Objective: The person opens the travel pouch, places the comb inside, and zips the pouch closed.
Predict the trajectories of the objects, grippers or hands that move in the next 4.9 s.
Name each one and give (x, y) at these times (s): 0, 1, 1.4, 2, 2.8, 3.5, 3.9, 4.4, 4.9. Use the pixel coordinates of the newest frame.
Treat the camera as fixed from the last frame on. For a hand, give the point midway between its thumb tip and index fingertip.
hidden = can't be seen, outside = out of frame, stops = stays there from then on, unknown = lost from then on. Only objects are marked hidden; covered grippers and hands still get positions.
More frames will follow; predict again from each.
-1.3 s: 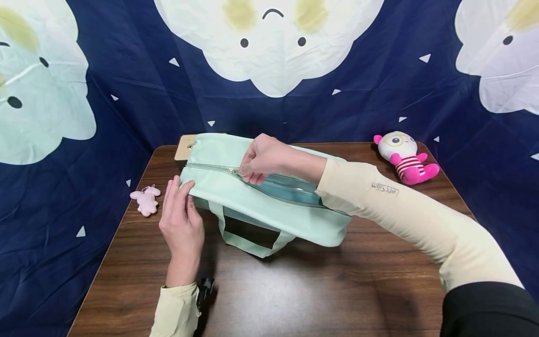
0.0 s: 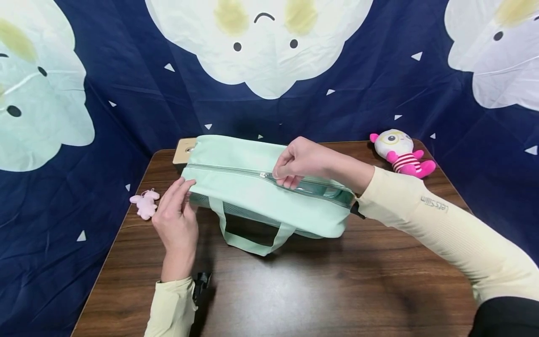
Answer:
right hand: (268, 178) (280, 183) (286, 184) (295, 186) (305, 189) (314, 193) (319, 195) (324, 197) (334, 199)

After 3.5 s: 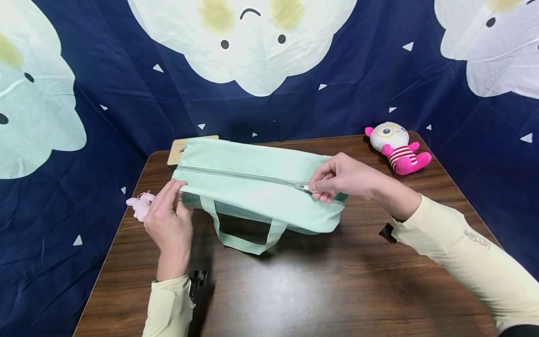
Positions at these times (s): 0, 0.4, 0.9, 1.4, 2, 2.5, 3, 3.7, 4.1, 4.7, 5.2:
right hand: (305, 190) (310, 192) (314, 194) (325, 196) (335, 198) (342, 201) (347, 202) (351, 203) stops

